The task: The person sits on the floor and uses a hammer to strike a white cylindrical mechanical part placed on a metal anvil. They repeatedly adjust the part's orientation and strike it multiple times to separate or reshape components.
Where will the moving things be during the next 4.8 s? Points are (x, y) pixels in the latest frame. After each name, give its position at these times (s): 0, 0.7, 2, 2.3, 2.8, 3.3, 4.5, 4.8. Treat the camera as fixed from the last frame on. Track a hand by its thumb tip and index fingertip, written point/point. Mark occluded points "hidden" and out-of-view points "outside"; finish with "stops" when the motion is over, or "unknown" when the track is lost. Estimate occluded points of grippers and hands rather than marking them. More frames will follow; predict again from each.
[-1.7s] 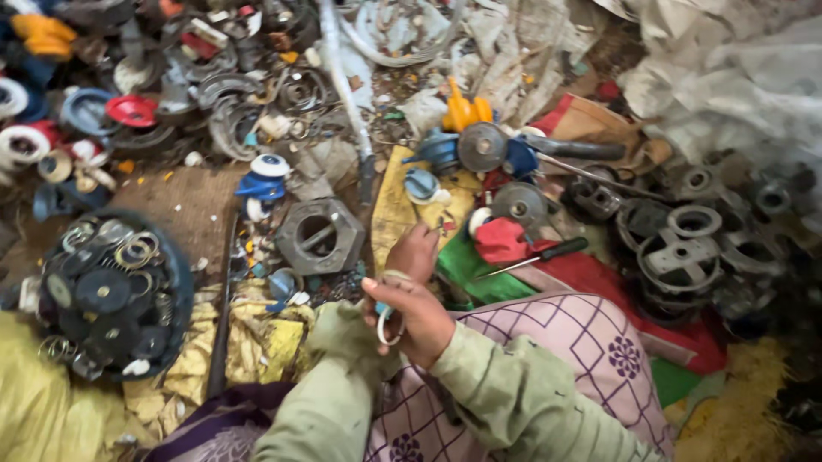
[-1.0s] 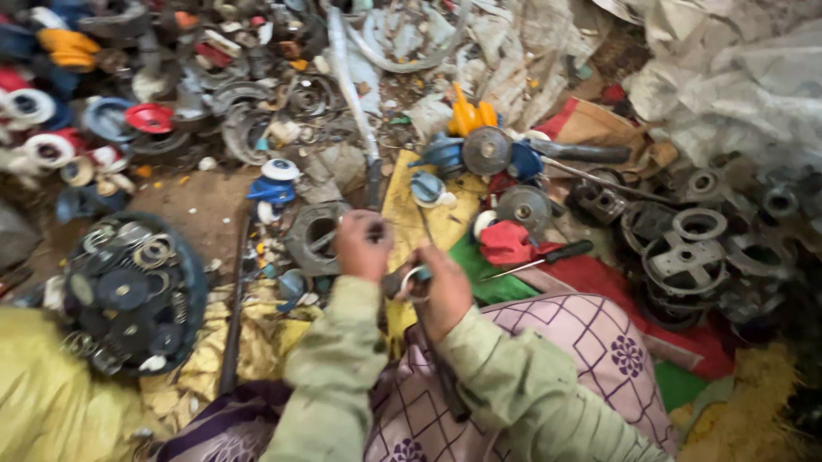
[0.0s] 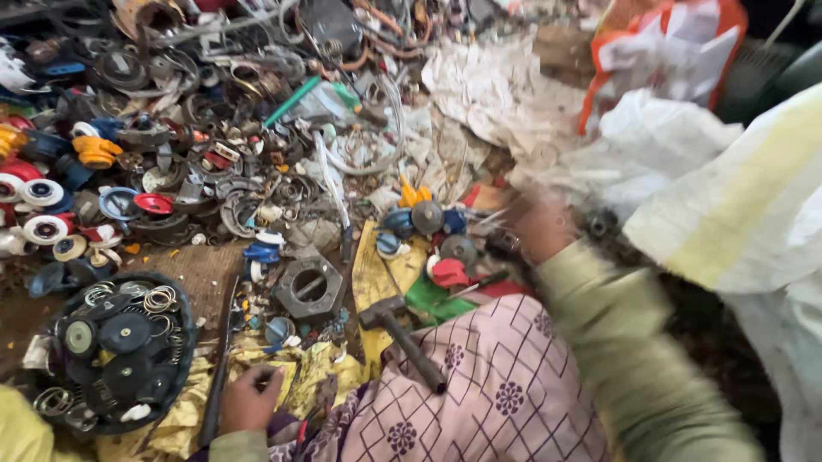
metal hammer: (401, 336) (401, 336) (401, 336) (401, 336) (409, 302) (428, 309) (370, 254) (409, 202)
white and blue cylindrical regulator part: hidden hidden (367, 260) (354, 281) (283, 254) (326, 264) (338, 260) (344, 251)
small dark metal piece: (262, 380) (275, 343) (270, 286) hidden hidden hidden hidden hidden
left hand: (285, 366)/(276, 367) (295, 331)/(283, 331) (296, 281)/(283, 263) (350, 293)/(328, 252) (300, 256)/(275, 248) (340, 272)/(309, 252) (355, 263)/(324, 242) (355, 262)/(324, 242)
right hand: (513, 198)/(506, 191) (662, 102)/(674, 81) (374, 244)/(364, 256) (363, 258)/(361, 280) (370, 240)/(364, 245) (399, 289)/(415, 287) (369, 280)/(378, 272) (392, 232)/(391, 237)

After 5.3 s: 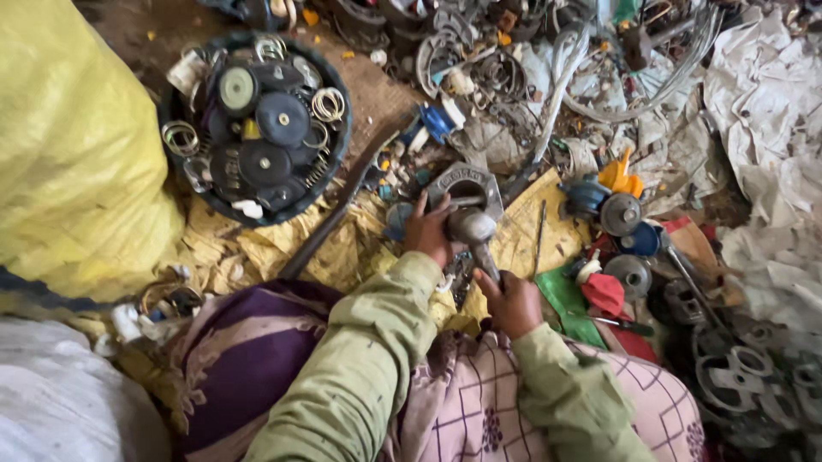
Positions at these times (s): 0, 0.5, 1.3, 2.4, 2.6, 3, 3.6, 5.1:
metal hammer: (478, 241) (636, 274) (657, 290) (546, 283) (532, 285) stops
white and blue cylindrical regulator part: (469, 220) (470, 222) (472, 226) (484, 203) stops
left hand: (473, 249)/(458, 203) (476, 249)/(450, 193) (478, 264)/(441, 182) (460, 257)/(452, 252) (449, 277)/(443, 272) (407, 252)/(393, 236) (432, 269)/(423, 255) (443, 271)/(443, 269)
right hand: (481, 273)/(495, 290) (562, 292)/(554, 283) (550, 294)/(547, 284) (537, 271)/(536, 284) (527, 278)/(525, 290) stops

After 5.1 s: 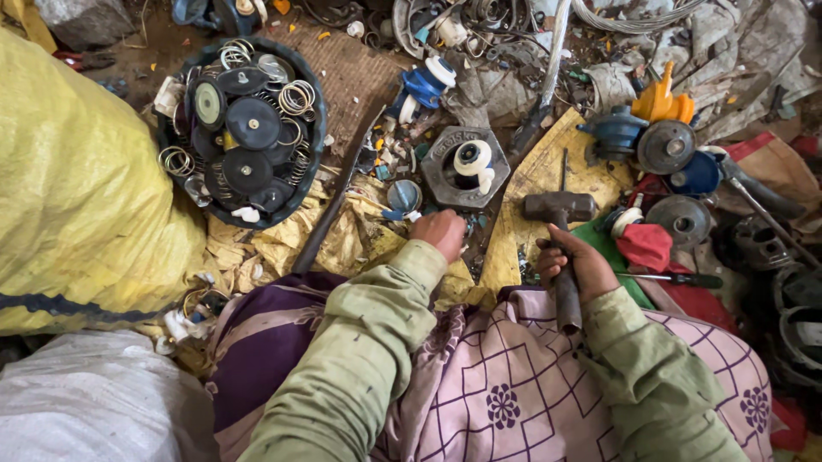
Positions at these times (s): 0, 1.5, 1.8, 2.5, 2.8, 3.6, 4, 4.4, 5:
metal hammer: (561, 241) (593, 307) (586, 290) (585, 261) (588, 243) (562, 233) (557, 234) stops
white and blue cylindrical regulator part: (471, 159) (471, 159) (471, 159) (471, 159) (477, 160) (426, 173) (443, 170) (455, 172) (446, 182)
right hand: (555, 227)/(546, 242) (539, 216)/(544, 244) (533, 210)/(533, 239) (531, 216)/(529, 239) (527, 211)/(523, 232) (526, 217)/(519, 234) (529, 221)/(521, 238) stops

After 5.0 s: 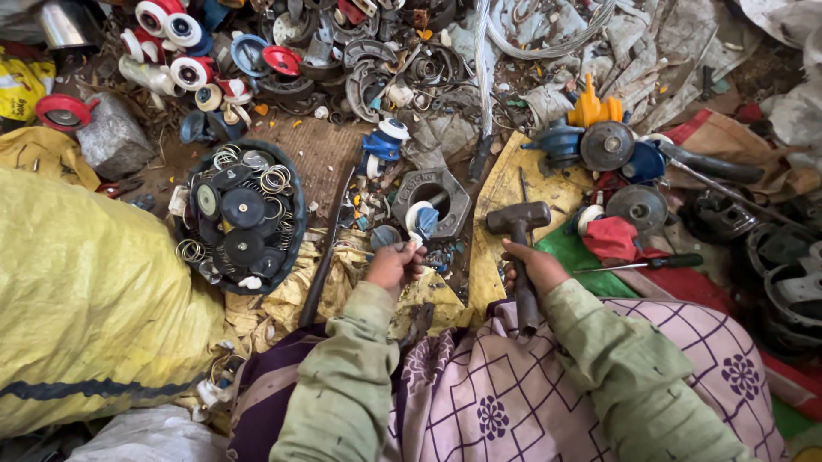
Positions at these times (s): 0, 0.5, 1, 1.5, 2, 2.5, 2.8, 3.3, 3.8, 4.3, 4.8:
metal hammer: (520, 249) (520, 250) (520, 250) (510, 290) stops
white and blue cylindrical regulator part: (421, 219) (431, 226) (428, 221) (476, 241) (515, 264) (559, 238) (529, 258) (510, 259) stops
small white knob with blue fragment: hidden hidden hidden hidden hidden (519, 297) (489, 261) (481, 249) (479, 251) (487, 253) (484, 258)
left hand: (418, 238)/(429, 248) (421, 247)/(435, 250) (419, 239)/(429, 245) (451, 261)/(462, 273) (491, 291)/(507, 305) (503, 300)/(513, 321) (474, 268)/(487, 284) (472, 261)/(482, 274) (471, 262)/(466, 264) (474, 259)/(472, 266) (466, 268)/(465, 258)
right hand: (506, 241)/(505, 257) (508, 242)/(506, 258) (508, 240)/(507, 256) (516, 230)/(514, 242) (527, 224)/(503, 245) (576, 203)/(560, 214) (528, 224)/(511, 230) (486, 267)/(492, 235) (486, 278)/(490, 229) (486, 273)/(492, 242) (487, 277)/(490, 245)

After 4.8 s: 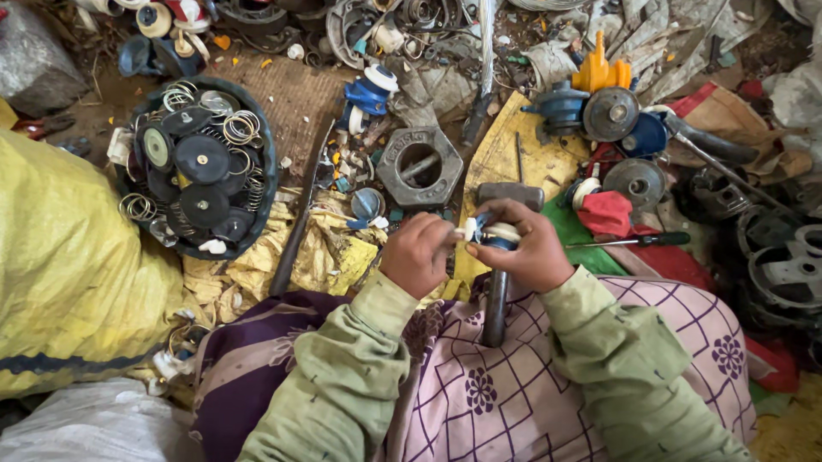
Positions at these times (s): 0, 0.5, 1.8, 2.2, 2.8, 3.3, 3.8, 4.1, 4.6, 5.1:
white and blue cylindrical regulator part: (501, 236) (494, 241) (503, 239) (501, 237) (496, 253) (490, 247) (494, 241) (489, 244) (491, 244) (486, 252)
small white knob with blue fragment: (471, 230) (463, 241) (421, 195) (429, 199) (464, 216) (451, 216) (465, 227) (460, 232) (446, 224) (454, 233)
left hand: (451, 240)/(451, 229) (445, 228)/(454, 244) (404, 206)/(398, 201) (412, 206)/(408, 201) (441, 216)/(439, 216) (434, 207)/(431, 198) (454, 218)/(453, 216) (449, 212)/(447, 224) (438, 207)/(439, 223) (446, 210)/(447, 223)
right hand: (473, 250)/(478, 215) (464, 260)/(473, 215) (474, 243)/(487, 220) (474, 243)/(487, 222) (488, 229)/(476, 220) (471, 252)/(467, 216) (462, 252)/(472, 215) (457, 255)/(469, 221) (460, 257)/(471, 206) (476, 231)/(472, 233)

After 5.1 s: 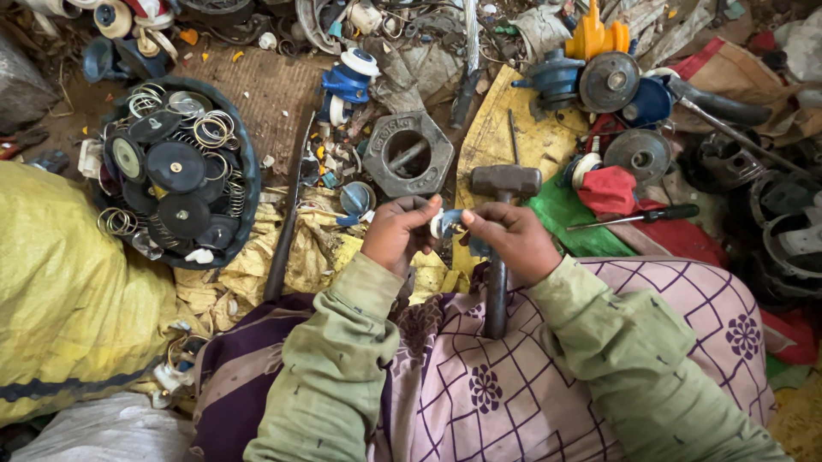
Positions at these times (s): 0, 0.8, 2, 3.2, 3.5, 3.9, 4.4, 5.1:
metal hammer: (500, 259) (500, 259) (500, 259) (500, 259) (500, 259) (501, 224) (500, 205) (466, 173)
white and blue cylindrical regulator part: (480, 241) (487, 235) (503, 227) (485, 220) (481, 212) (447, 198) (413, 178) (430, 171)
small white knob with blue fragment: (446, 223) (461, 208) (471, 201) hidden hidden hidden hidden hidden
left hand: (434, 200)/(437, 214) (445, 211)/(450, 198) (443, 204)/(453, 203) (492, 247)/(483, 197) (484, 242)/(469, 191) (462, 217)/(442, 175) (435, 197)/(394, 152) (455, 192)/(415, 154)
right hand: (469, 220)/(465, 221) (482, 206)/(471, 212) (493, 199)/(486, 197) (544, 161)/(482, 174) (540, 165)/(482, 170) (521, 179)/(517, 174) (507, 198)/(497, 209) (489, 215)/(500, 175)

